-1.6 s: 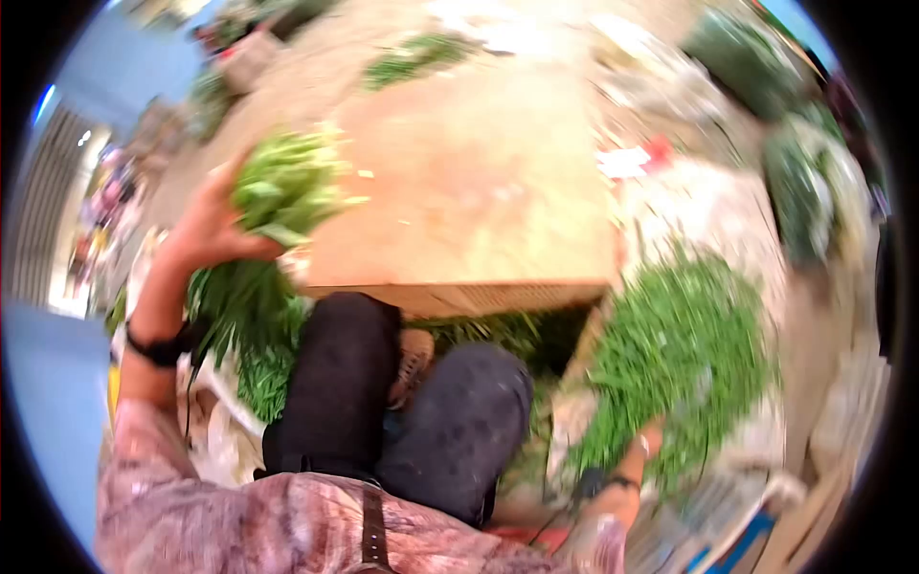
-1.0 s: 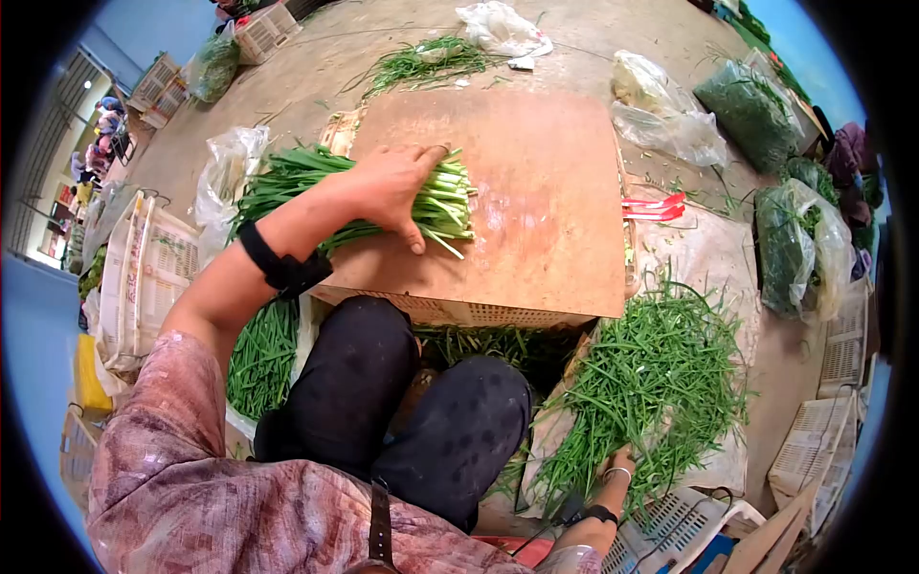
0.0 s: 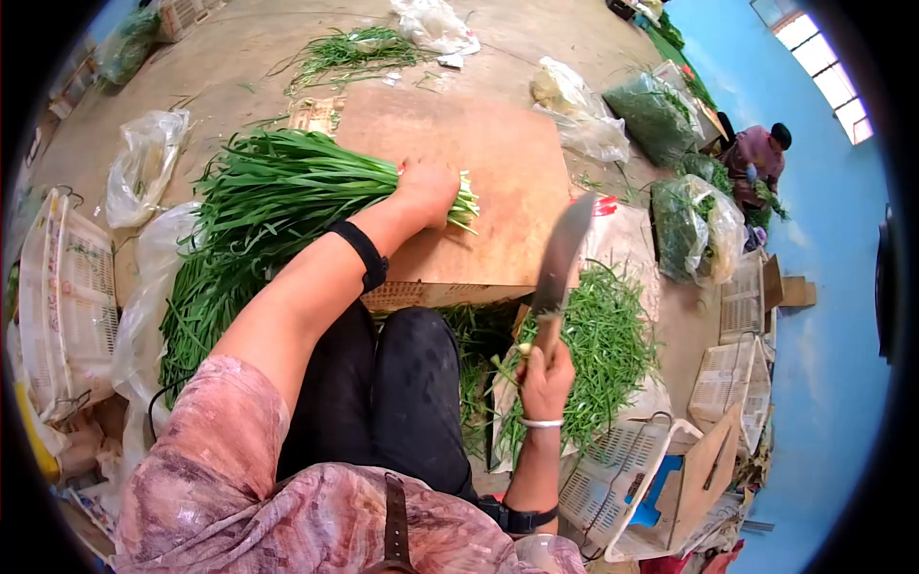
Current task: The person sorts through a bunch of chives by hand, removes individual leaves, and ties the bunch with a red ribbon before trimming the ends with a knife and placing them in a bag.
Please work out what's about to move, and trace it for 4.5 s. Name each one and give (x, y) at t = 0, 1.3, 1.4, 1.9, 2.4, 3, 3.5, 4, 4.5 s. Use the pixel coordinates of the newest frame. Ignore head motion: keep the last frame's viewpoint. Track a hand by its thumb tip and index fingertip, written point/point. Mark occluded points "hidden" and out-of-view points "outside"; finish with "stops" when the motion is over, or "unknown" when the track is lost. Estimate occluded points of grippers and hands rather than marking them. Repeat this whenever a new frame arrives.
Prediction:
chive bunch tied with red ribbon: (319, 187) (329, 182) (323, 183) (334, 180) (331, 185) (496, 205) (685, 451) outside outside
knife with wooden handle: (557, 276) (477, 212) (475, 219) (467, 197) (590, 337) (549, 371) stops
left hand: (438, 217)/(441, 178) (449, 223)/(446, 187) (442, 220)/(442, 190) (436, 213)/(440, 186) (444, 219)/(440, 179) (538, 199)/(536, 83) (714, 522)/(788, 387) (583, 564)/(612, 538) outside
right hand: (535, 343)/(535, 338) (473, 270)/(487, 267) (468, 274)/(480, 256) (472, 249)/(482, 253) (567, 354)/(576, 357) (414, 318)/(523, 225) (686, 468)/(701, 429) outside unknown

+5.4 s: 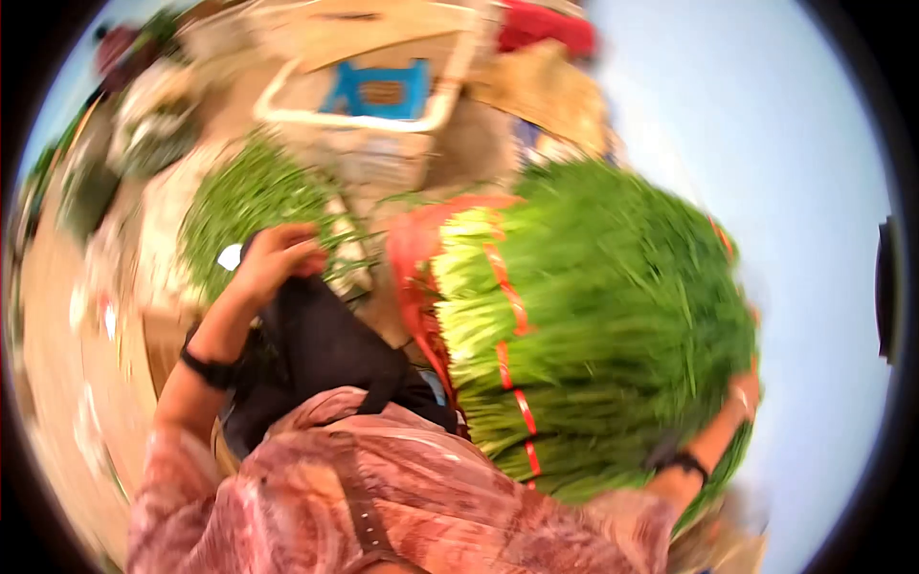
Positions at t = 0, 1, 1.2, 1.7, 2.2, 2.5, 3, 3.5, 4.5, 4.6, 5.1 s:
red ribbon: hidden (118, 306) (121, 303) (118, 308) (87, 301) (102, 425) (134, 461) (135, 452) stops
left hand: (312, 240)/(316, 227) (143, 454)/(140, 449) (150, 473)/(148, 469) (156, 487)/(152, 482) (146, 508)/(138, 508) (107, 475)/(100, 476) (185, 489)/(185, 478) (208, 540)/(213, 527) outside outside outside
right hand: (736, 370)/(742, 371) (109, 303)/(120, 299) (112, 300)/(116, 297) (114, 302)/(100, 290) (56, 268)/(38, 268) unknown

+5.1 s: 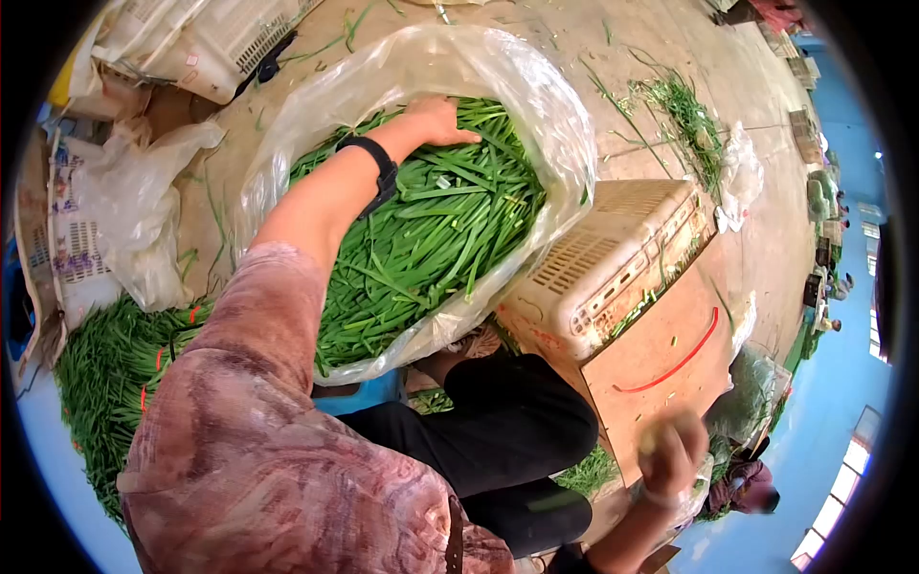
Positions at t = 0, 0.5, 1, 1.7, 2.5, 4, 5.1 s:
loose bunch of chives: hidden hidden hidden (412, 172) (447, 188) (454, 244) (459, 287)
clear plastic bag of chives: (416, 212) (416, 212) (417, 215) (400, 212) (417, 224) (428, 235) (428, 235)
left hand: (478, 129)/(452, 97) (490, 113)/(462, 93) (482, 108)/(449, 100) (423, 136)/(401, 129) (499, 171)/(492, 157) (490, 231)/(495, 163) (502, 228)/(534, 181)
right hand: (655, 427)/(653, 427) (577, 291)/(590, 259) (521, 146)/(549, 154) (495, 169)/(520, 182) (553, 129)/(563, 120) (484, 204)/(518, 196) (505, 244)/(531, 244)

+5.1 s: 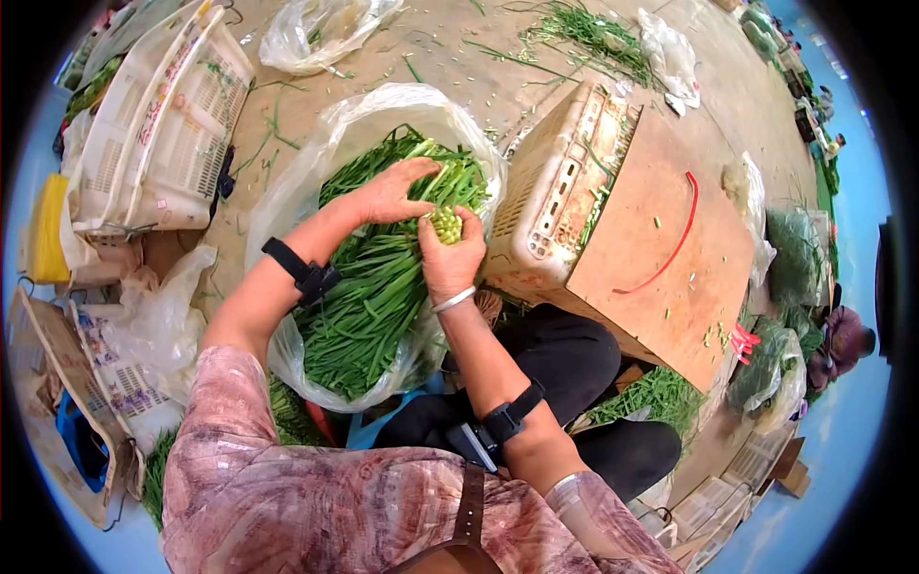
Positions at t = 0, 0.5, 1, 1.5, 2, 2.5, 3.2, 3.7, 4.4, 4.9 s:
loose bunch of chives: (409, 265) (394, 262) (393, 266) (351, 325) (437, 377) (746, 511) (739, 523) (716, 520) (677, 490) (687, 502)
left hand: (429, 206)/(437, 158) (442, 205)/(454, 157) (450, 229)/(470, 166) (444, 203)/(452, 146) (405, 296)/(435, 276) (410, 291)/(447, 278) (752, 536)/(811, 470) (761, 498)/(745, 526) (682, 505)/(678, 512) (675, 525)/(676, 524)
right hand: (426, 214)/(451, 204) (402, 228)/(430, 210) (396, 231)/(418, 209) (321, 361)/(323, 304) (510, 323)/(529, 287) unknown

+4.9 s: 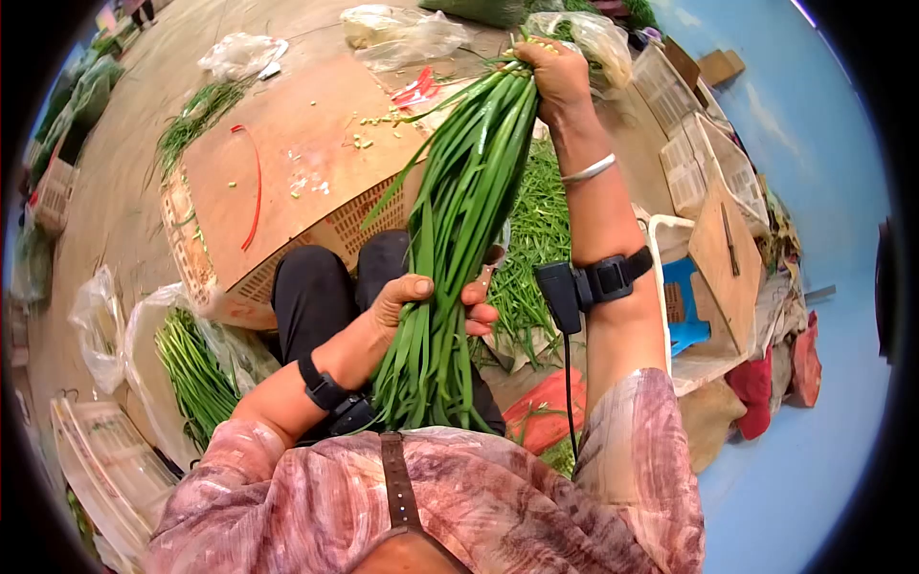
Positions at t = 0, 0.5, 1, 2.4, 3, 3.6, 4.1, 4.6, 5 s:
loose bunch of chives: (452, 237) (426, 249) (411, 290) (390, 287) (395, 289) (392, 289) (396, 290) stops
left hand: (426, 280)/(488, 260) (376, 322)/(414, 303) (361, 366)/(380, 341) (362, 349)/(377, 324) (370, 358)/(381, 336) (366, 358)/(378, 335) (373, 358)/(380, 335) stops
right hand: (514, 40)/(516, 38) (562, 110)/(528, 125) (536, 197)/(525, 190) (540, 211)/(562, 198) (559, 172)/(567, 171) (524, 200)/(523, 204) (486, 198)/(488, 191) (471, 183)/(472, 182) (531, 160)/(541, 149)

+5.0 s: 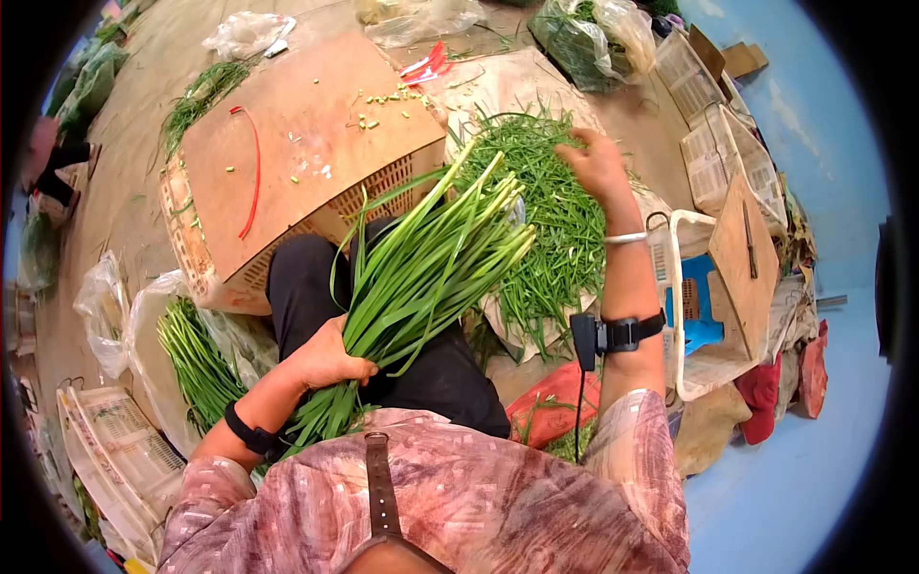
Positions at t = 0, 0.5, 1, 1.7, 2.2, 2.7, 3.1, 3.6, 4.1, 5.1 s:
loose bunch of chives: (406, 287) (404, 271) (407, 276) (400, 279) (399, 279) (397, 286) (389, 295) (363, 280) (364, 280) (371, 293)
left hand: (375, 366)/(382, 336) (369, 345)/(374, 300) (369, 346)/(374, 302) (368, 344)/(375, 301) (361, 346)/(369, 309) (364, 343)/(371, 288) (350, 336)/(361, 277) (289, 306)/(325, 264) (293, 309)/(329, 270) (302, 314)/(338, 278)
right hand: (552, 147)/(562, 136) (526, 180)/(533, 188) (576, 163)/(571, 174) (487, 203)/(489, 189) (500, 178)/(501, 169) (566, 148)/(565, 147) (503, 213)/(502, 205) (588, 216)/(599, 205) (480, 243)/(498, 255) (466, 191)/(470, 175)

